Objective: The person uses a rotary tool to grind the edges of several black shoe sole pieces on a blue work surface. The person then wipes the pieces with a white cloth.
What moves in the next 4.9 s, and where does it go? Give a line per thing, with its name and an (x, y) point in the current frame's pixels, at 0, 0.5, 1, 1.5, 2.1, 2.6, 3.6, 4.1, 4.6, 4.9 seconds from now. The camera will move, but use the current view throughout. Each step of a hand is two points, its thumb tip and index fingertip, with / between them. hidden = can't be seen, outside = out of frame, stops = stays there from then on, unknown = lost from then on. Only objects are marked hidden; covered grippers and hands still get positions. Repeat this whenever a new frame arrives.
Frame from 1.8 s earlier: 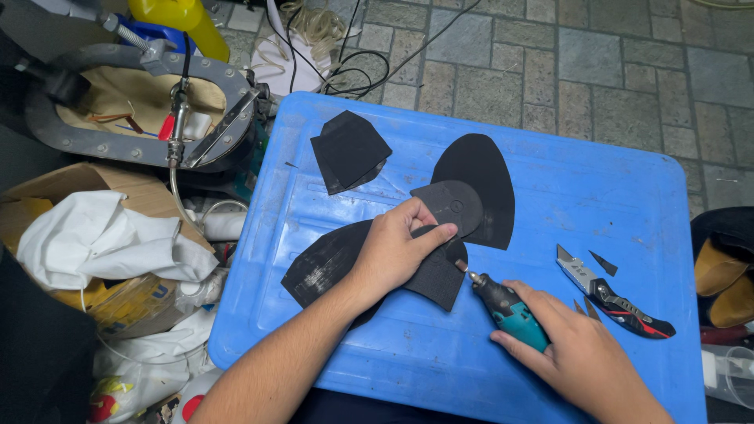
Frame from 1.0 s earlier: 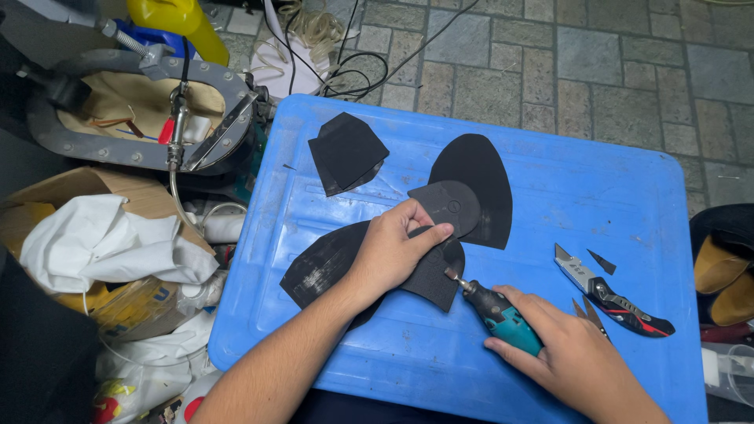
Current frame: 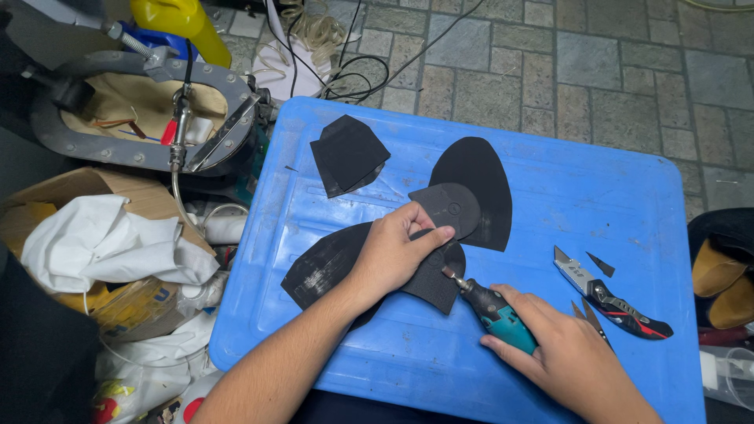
teal rotary tool: (504, 323) (504, 319) (507, 317) (507, 320) (508, 322) (511, 326) (510, 332) (499, 349) (525, 338) (557, 299)
left hand: (449, 231)/(431, 239) (449, 232)/(430, 239) (450, 233)/(433, 240) (450, 232)/(431, 239) (452, 233)/(433, 240) (451, 232)/(432, 239) (450, 232)/(430, 237) (451, 231)/(429, 236) (441, 234)/(424, 233) (457, 251)/(462, 232)
right hand: (483, 344)/(493, 284) (483, 340)/(495, 280) (486, 338)/(495, 279) (487, 342)/(496, 281) (484, 339)/(495, 279) (487, 344)/(499, 285) (487, 356)/(499, 296) (480, 369)/(485, 316) (504, 366)/(509, 309) (555, 281)/(539, 254)

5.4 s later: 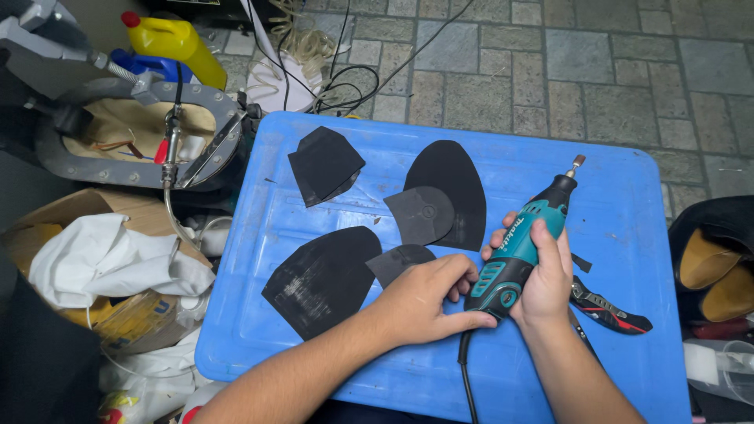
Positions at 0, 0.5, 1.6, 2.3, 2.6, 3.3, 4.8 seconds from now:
teal rotary tool: (522, 247) (519, 255) (516, 259) (508, 263) (527, 287) (493, 311) (485, 314)
black rubber heel piece: (399, 261) (428, 272) (345, 191) stops
black rubber heel piece: (421, 214) (421, 214) (421, 214) (416, 220) (408, 239) (414, 263) (411, 262)
left hand: (493, 330)/(474, 281) (456, 302)/(423, 244) (487, 336)/(480, 279) (425, 227)/(406, 197) (403, 221)/(405, 210) (419, 219)/(414, 235) (418, 219)/(415, 232)
right hand: (543, 222)/(533, 208) (539, 229)/(532, 211) (542, 232)/(535, 222) (519, 236)/(523, 207) (510, 280)/(514, 224) (469, 334)/(478, 268) (459, 334)/(466, 268)

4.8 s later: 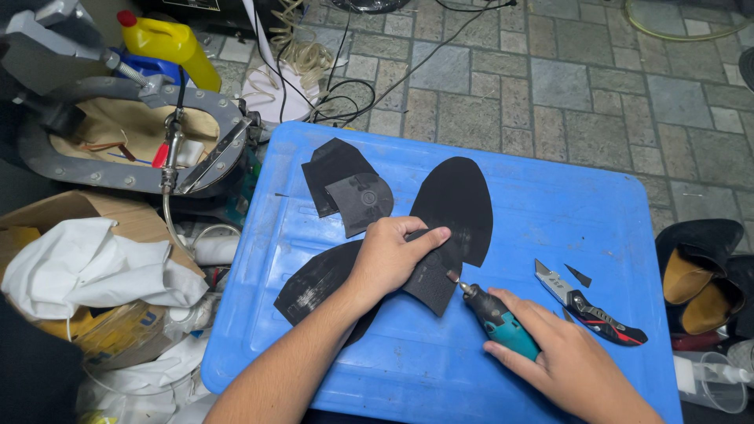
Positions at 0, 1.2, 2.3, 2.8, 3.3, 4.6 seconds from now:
teal rotary tool: (509, 330) (512, 327) (502, 328) (503, 328) (504, 332) (490, 357)
black rubber heel piece: (432, 276) (432, 278) (433, 277) (434, 280) (428, 288) (408, 315)
left hand: (445, 234)/(438, 247) (445, 235)/(440, 247) (445, 235)/(437, 250) (446, 237)/(439, 251) (449, 249)/(436, 259) (445, 302)/(430, 296)
right hand: (483, 349)/(489, 283) (485, 346)/(494, 280) (481, 347)/(485, 282) (479, 346)/(486, 281) (483, 351)/(486, 286) (479, 384)/(460, 326)

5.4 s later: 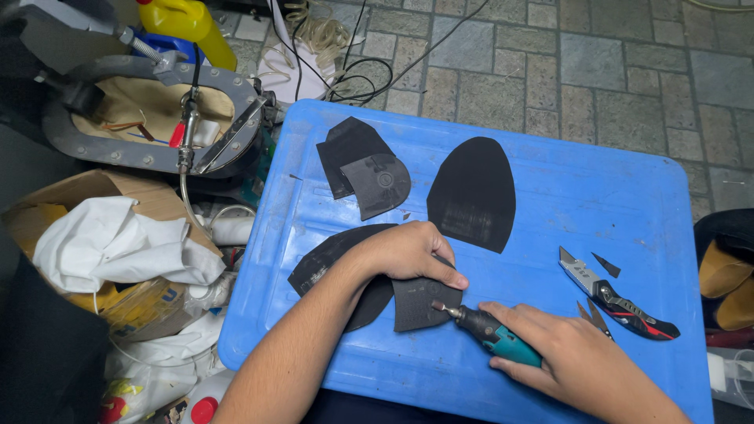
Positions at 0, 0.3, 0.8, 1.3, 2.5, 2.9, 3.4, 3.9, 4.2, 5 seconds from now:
teal rotary tool: (509, 342) (556, 328) (535, 317) (524, 319) (523, 314) (521, 314) (515, 319) (522, 313) (523, 315) (521, 320)
black rubber heel piece: (424, 300) (449, 239) (456, 235) (458, 237) (456, 239) stops
left hand: (463, 289)/(448, 285) (451, 211)/(444, 220) (462, 207)/(467, 217) (459, 205)/(461, 223) (458, 207)/(461, 224) (460, 209)/(461, 226) (461, 209)/(463, 229) stops
right hand: (494, 367)/(480, 308) (527, 351)/(525, 283) (509, 338)/(516, 274) (498, 337)/(502, 272) (497, 331)/(505, 269) (494, 333)/(501, 270) (494, 339)/(498, 276) (497, 331)/(506, 268) (496, 333)/(502, 270) (500, 338)/(501, 274)

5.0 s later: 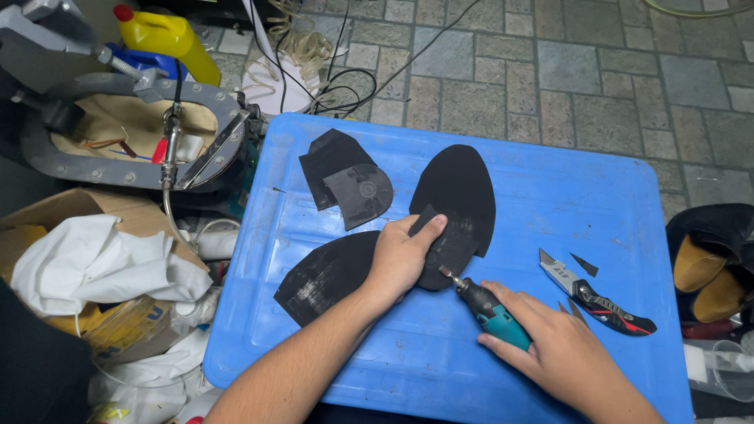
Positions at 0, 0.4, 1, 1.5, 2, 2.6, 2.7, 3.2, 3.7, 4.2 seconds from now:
teal rotary tool: (502, 324) (505, 324) (505, 320) (530, 318) (557, 265) (546, 273) (556, 276) (459, 322) (346, 352) (215, 274)
black rubber heel piece: (444, 249) (447, 250) (444, 249) (441, 244) (441, 245) (413, 238) stops
left hand: (441, 218)/(447, 236) (441, 219)/(447, 237) (440, 218)/(449, 234) (450, 229)/(437, 199) (450, 218)/(444, 196) (509, 336)/(488, 301) (510, 321)/(495, 309) (415, 389)/(407, 339) (346, 396)/(309, 328) (250, 294)/(209, 260)
right hand: (483, 342)/(481, 279) (482, 341)/(485, 277) (482, 339)/(486, 275) (505, 341)/(511, 280) (566, 241)/(548, 206) (547, 243)/(538, 227) (557, 248)/(541, 231) (492, 292)/(471, 255) (386, 337)/(379, 285) (373, 307)/(364, 282)

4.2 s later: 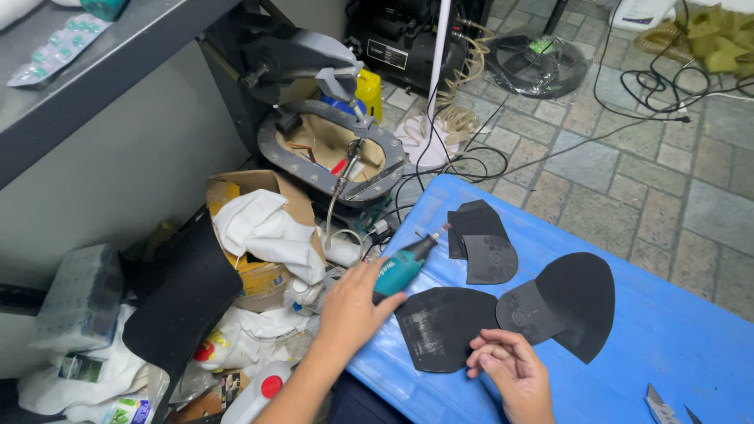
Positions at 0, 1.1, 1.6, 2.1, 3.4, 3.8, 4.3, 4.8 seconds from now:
teal rotary tool: (396, 272) (387, 147) (384, 159) stops
black rubber heel piece: (528, 312) (528, 312) (542, 308) (618, 322) (671, 307) stops
black scuffed half sole: (445, 327) (445, 327) (445, 327) (450, 329) (509, 306) (669, 360) (521, 365) (524, 339)
left hand: (403, 297)/(384, 259) (392, 161)/(377, 142) (429, 254)/(439, 242) (450, 289)/(438, 290) (458, 251)/(501, 239) (448, 251)/(474, 229) (547, 306)/(521, 256) (313, 238)/(267, 248)
right hand: (485, 357)/(483, 331) (468, 359)/(470, 348) (551, 326)/(569, 312) (643, 330)/(664, 310) (539, 363)/(531, 327) (616, 357)/(596, 342) (534, 381)/(517, 348) (542, 370)/(609, 338)

